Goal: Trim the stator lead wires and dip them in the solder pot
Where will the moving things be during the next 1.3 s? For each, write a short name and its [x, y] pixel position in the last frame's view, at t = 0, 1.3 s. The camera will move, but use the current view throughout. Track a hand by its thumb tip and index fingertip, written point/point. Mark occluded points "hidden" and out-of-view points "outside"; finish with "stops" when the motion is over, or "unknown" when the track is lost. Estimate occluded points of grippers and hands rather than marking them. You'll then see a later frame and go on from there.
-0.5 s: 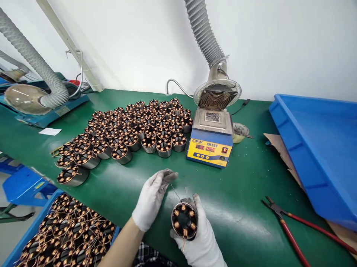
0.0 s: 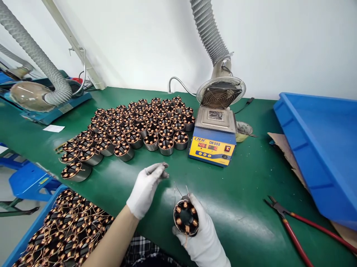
left hand: [173, 173]/[174, 170] [183, 190]/[187, 189]

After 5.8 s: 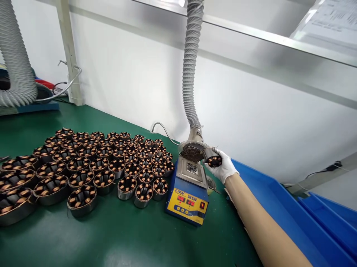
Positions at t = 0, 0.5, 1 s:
steel stator with copper windings: [213, 157] [210, 210] outside
right hand: [213, 149]/[212, 150] [199, 215]/[214, 202] outside

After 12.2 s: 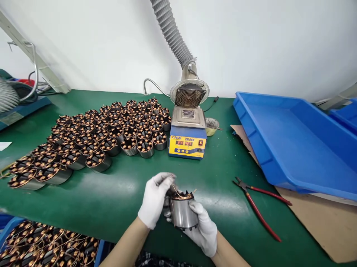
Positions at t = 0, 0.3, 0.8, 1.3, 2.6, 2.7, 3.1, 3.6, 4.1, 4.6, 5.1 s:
steel stator with copper windings: [183, 210] [188, 205] [191, 206] [188, 209] [177, 210] [176, 209] [177, 211] stops
left hand: [169, 175]/[171, 178] [181, 223]/[177, 184] [175, 214]/[170, 177] [183, 198]/[178, 192] [186, 193]/[184, 188] [180, 184]/[179, 186] [175, 194]/[173, 195] [173, 190]/[171, 181] [183, 197]/[180, 181] [168, 187]/[171, 183] [178, 205]/[179, 187]
right hand: [188, 201]/[171, 196] [193, 192]/[181, 193] [199, 190]/[176, 194] [192, 191]/[175, 198] [165, 215]/[191, 189] [168, 213]/[189, 188] [168, 214]/[179, 190] [168, 219]/[187, 185] [167, 218]/[186, 184] [167, 217]/[181, 191] [168, 218]/[185, 189]

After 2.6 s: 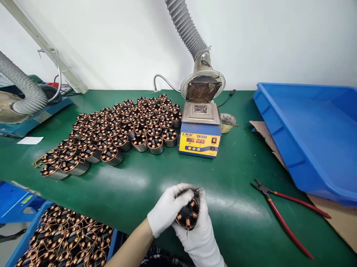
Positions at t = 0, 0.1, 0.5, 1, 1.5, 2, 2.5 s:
left hand: [197, 193]/[195, 187] [191, 183]/[190, 185] [185, 193]/[183, 193] [183, 189]/[181, 179] [193, 197]/[190, 180] [178, 185]/[181, 181] [188, 204]/[190, 186]
right hand: [175, 212]/[202, 189] [178, 212]/[201, 188] [178, 212]/[189, 189] [177, 217]/[198, 184] [177, 216]/[197, 184] [177, 215]/[192, 190] [177, 216]/[196, 188]

